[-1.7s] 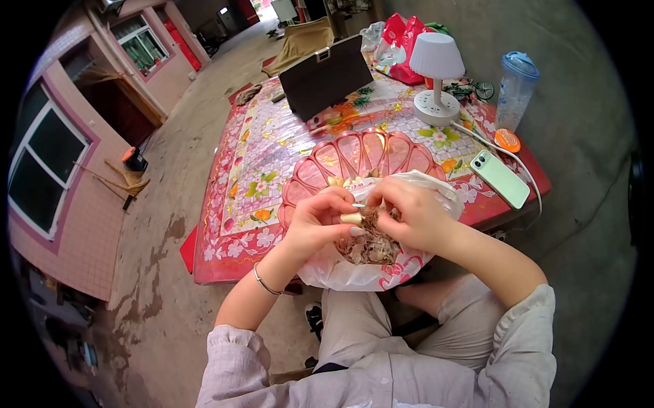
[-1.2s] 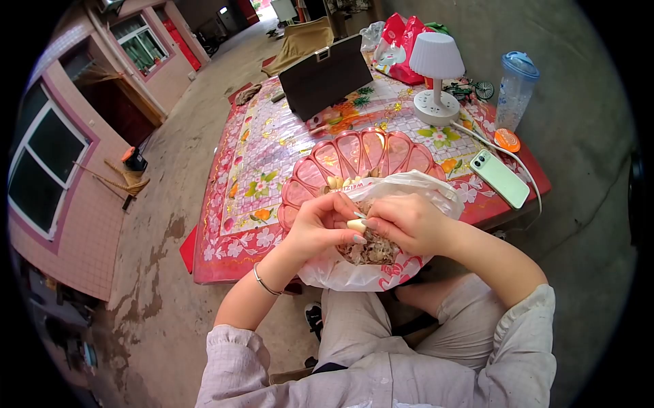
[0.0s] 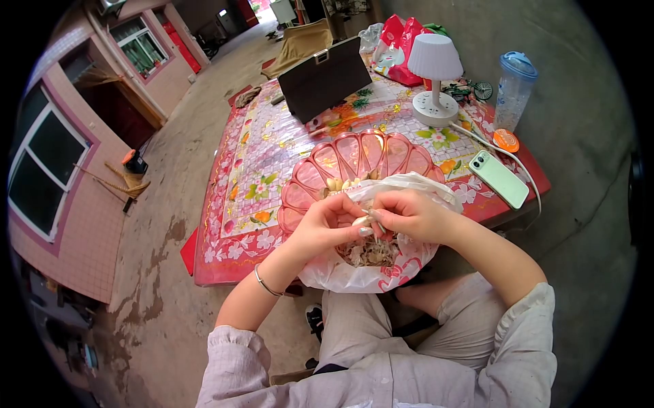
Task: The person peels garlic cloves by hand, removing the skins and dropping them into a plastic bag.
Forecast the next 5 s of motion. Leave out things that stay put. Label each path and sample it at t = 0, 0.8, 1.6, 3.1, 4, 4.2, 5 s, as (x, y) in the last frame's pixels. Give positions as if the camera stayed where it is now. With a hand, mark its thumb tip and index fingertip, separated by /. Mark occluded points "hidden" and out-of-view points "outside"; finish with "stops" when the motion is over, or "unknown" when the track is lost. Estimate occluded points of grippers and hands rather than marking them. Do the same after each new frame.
garlic clove: (361, 220) (349, 213) (360, 235) (348, 221) (356, 214) (357, 216) (355, 219)
left hand: (363, 226)/(363, 215) (340, 193)/(353, 197) (359, 228)/(356, 225) (355, 228)/(346, 193) (359, 222)/(354, 204) (362, 225)/(358, 206) (360, 229)/(363, 211)
right hand: (374, 215)/(378, 226) (364, 229)/(372, 213) (372, 235)/(375, 232) (375, 222)/(364, 198) (370, 222)/(366, 209) (371, 226)/(375, 216) (366, 226)/(363, 214)

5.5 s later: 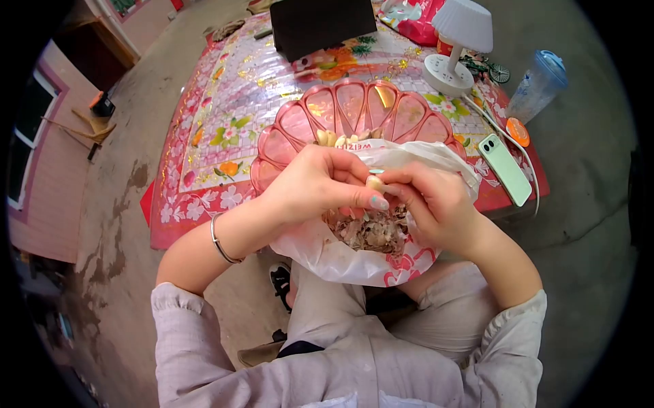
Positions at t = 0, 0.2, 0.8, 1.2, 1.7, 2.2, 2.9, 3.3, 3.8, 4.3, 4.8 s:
garlic clove: (375, 184) (373, 184) (373, 188) (373, 189) (372, 181) (376, 187) (369, 183) (372, 186) (372, 196) (374, 203) (381, 194)
left hand: (377, 197)/(372, 187) (379, 191)/(375, 191) (373, 182)/(371, 194) (372, 177)/(369, 194) (371, 173)/(375, 183) (370, 181)/(376, 188) (372, 195)/(375, 170) (368, 196)/(367, 174) (366, 209)/(370, 184) (373, 213)/(369, 192) (363, 208)/(377, 180)
right hand: (390, 194)/(386, 180) (393, 188)/(386, 177) (392, 191)/(378, 180) (393, 185)/(378, 180) (394, 187)/(387, 168) (397, 187)/(395, 172) (389, 183)/(384, 185) (393, 191)/(386, 186) (393, 203)/(391, 197) (395, 208)/(389, 204) (381, 209)/(381, 181)

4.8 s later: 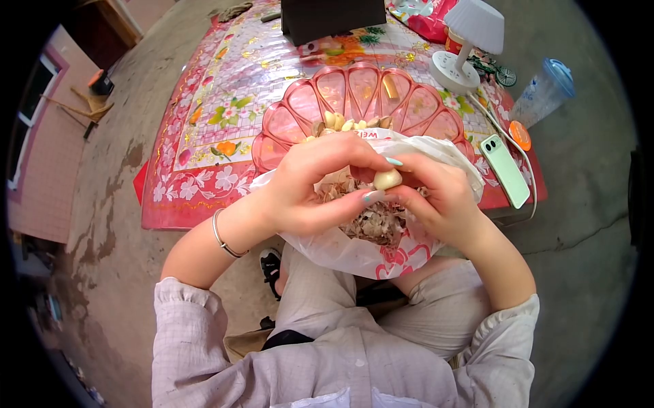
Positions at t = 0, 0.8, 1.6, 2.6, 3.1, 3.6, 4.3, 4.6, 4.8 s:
garlic clove: (387, 180) (379, 183) (384, 171) (391, 186) (390, 184) (390, 187) (389, 194) stops
left hand: (368, 192)/(386, 164) (384, 170)/(377, 167) (375, 185)/(373, 158) (378, 191)/(371, 180) (373, 195)/(368, 178) (376, 197)/(365, 183) (374, 203)/(361, 188) stops
right hand: (386, 195)/(387, 166) (386, 193)/(395, 176) (395, 184)/(397, 161) (401, 191)/(395, 175) (407, 188)/(392, 173) (410, 183)/(393, 175) (412, 184)/(394, 180) (412, 194)/(395, 182) (413, 196)/(395, 185)

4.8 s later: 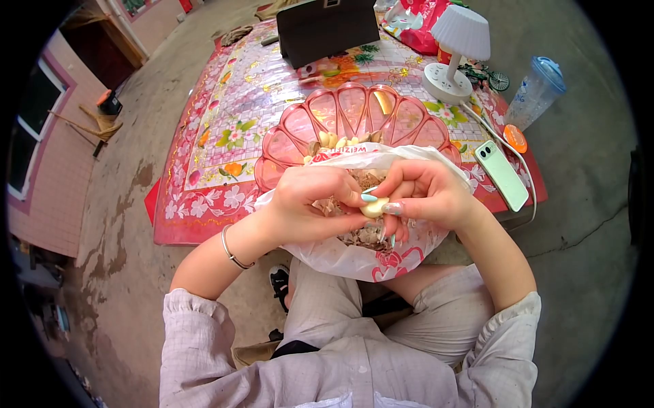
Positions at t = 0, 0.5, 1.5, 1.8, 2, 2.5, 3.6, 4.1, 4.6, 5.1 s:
garlic clove: (374, 207) (374, 205) (370, 196) hidden hidden hidden (378, 196) (370, 186) (366, 184) (379, 176)
white plastic bag with pink print: (368, 226) (368, 226) (368, 226) (368, 226) (368, 226) (378, 213) (373, 215) (367, 215) stops
left hand: (362, 215)/(348, 203) (361, 217)/(348, 203) (358, 206)/(350, 196) (354, 186)/(354, 178) (353, 178)/(363, 167) (356, 183)/(361, 175) (371, 203)/(374, 183) (365, 197)/(365, 168) (359, 195)/(359, 168) (360, 182)/(368, 168)
right hand: (394, 205)/(379, 196) (400, 200)/(378, 193) (398, 190)/(381, 184) (402, 164)/(388, 162) (400, 153)/(385, 154) (399, 173)/(385, 147) (399, 157)/(386, 167) (389, 174)/(378, 162) (387, 189)/(373, 163) (386, 183)/(375, 157)

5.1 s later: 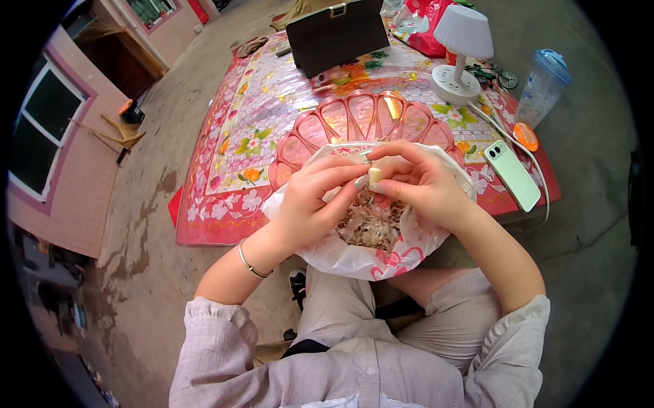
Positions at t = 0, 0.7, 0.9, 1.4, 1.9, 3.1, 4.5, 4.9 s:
left hand: (357, 182)/(364, 169) (356, 180)/(361, 172) (359, 181)/(363, 174) (357, 180)/(360, 175) (355, 185)/(361, 174) (356, 186)/(361, 175) (350, 182)/(353, 178) (352, 187)/(361, 173)

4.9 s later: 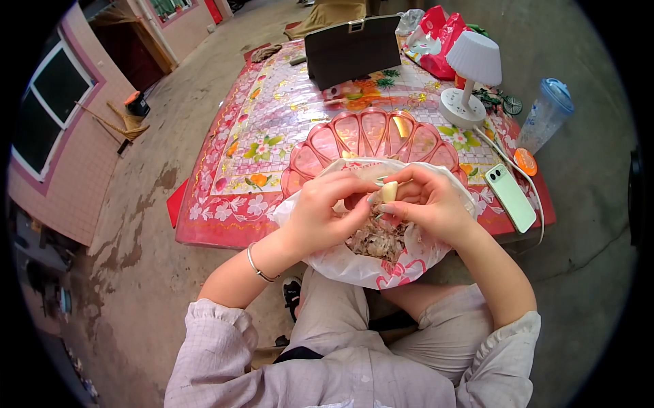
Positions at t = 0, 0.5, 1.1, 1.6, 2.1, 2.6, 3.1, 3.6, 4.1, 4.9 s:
right hand: (391, 204)/(387, 184) (387, 211)/(386, 189) (387, 210)/(386, 190) (388, 208)/(387, 185) (386, 208)/(389, 190) (386, 208)/(387, 187) (386, 209)/(388, 188) (392, 200)/(381, 180) (402, 185)/(391, 189) (398, 188)/(391, 192)

